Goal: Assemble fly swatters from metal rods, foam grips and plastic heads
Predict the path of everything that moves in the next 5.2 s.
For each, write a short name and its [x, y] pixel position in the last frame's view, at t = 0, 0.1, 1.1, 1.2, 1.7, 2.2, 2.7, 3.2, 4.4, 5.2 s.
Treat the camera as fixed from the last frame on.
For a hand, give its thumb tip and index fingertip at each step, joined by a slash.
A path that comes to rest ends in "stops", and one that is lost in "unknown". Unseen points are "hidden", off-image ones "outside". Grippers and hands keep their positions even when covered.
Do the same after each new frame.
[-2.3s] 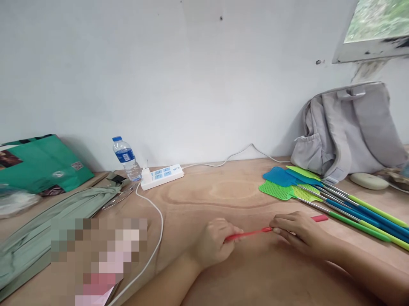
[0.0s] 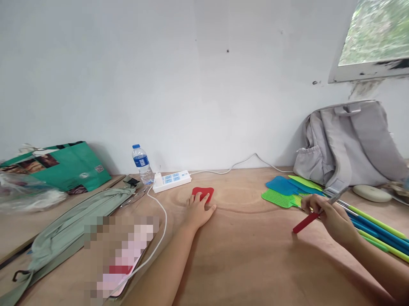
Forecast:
red foam grip: [305, 223] [300, 226] hidden hidden [238, 233] [199, 216] [198, 215] [196, 236] [211, 240] [211, 240]
metal rod: [334, 200] [331, 201] [267, 222] [266, 224] [263, 234] [266, 246] [266, 211] [248, 205] [227, 191] [226, 191]
left hand: [214, 205]/[209, 195] [215, 203]/[210, 192] [248, 230]/[248, 228] [247, 230]/[245, 229] [243, 238]/[236, 243] [232, 236]/[222, 240] [224, 224]/[222, 227] [224, 244]/[235, 232] [195, 210]/[203, 202] [193, 210]/[201, 199]
right hand: [321, 199]/[320, 213] [316, 199]/[310, 211] [248, 220]/[258, 230] [246, 220]/[255, 230] [243, 226]/[256, 240] [255, 243]/[261, 252] [259, 208]/[267, 216] [245, 209]/[246, 200] [228, 204]/[224, 198] [227, 204]/[223, 199]

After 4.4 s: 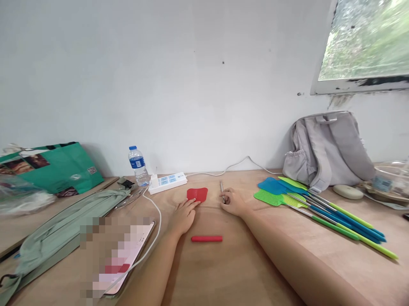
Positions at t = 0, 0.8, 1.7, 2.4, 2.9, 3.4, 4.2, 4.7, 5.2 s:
red foam grip: [207, 239] [207, 239] [209, 237] [206, 235] [205, 230] stops
blue plastic swatter head: [272, 186] [272, 186] [272, 186] [272, 186] [268, 173] [219, 185] [166, 144] [188, 190] [186, 189]
metal rod: hidden hidden hidden [309, 204] [301, 193] [255, 208] [235, 199] [246, 187] [260, 187]
blue foam grip: hidden hidden hidden hidden [321, 206] [276, 223] [250, 221] [247, 218] [243, 199]
left hand: [191, 210]/[199, 202] [190, 210]/[197, 199] [207, 241]/[212, 239] [203, 242]/[208, 235] [204, 226]/[207, 223] [224, 191]/[225, 190] [179, 149]/[173, 152] [189, 190]/[185, 191] [245, 195]/[245, 195]
right hand: [223, 203]/[219, 198] [222, 204]/[218, 199] [304, 216]/[298, 213] [314, 211]/[315, 209] [313, 204]/[313, 203] [269, 228]/[258, 215] [230, 181]/[230, 197] [245, 173]/[245, 182] [266, 173]/[268, 186]

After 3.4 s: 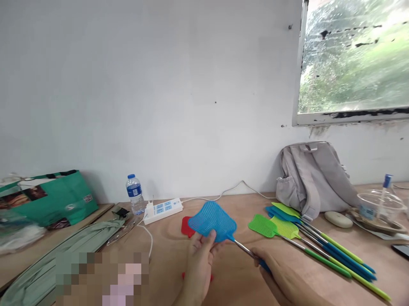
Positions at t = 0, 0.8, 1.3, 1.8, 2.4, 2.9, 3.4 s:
blue plastic swatter head: [212, 222] [164, 185] [183, 223] stops
metal rod: [246, 250] [227, 238] [240, 221] [252, 223] [247, 228] [240, 230] [225, 222]
blue foam grip: [266, 268] [242, 265] [241, 258] [236, 236] [233, 275] [200, 247] [202, 262]
left hand: [215, 233]/[217, 229] [175, 190]/[170, 191] [184, 222]/[181, 224] [237, 233]/[239, 231] [244, 238]/[243, 253] [199, 257]/[204, 249] [203, 262]/[208, 266]
right hand: [261, 272]/[249, 257] [222, 219]/[223, 235] [238, 207]/[238, 216] [256, 207]/[259, 222] [245, 207]/[251, 221] [236, 215]/[236, 211] [224, 216]/[221, 209]

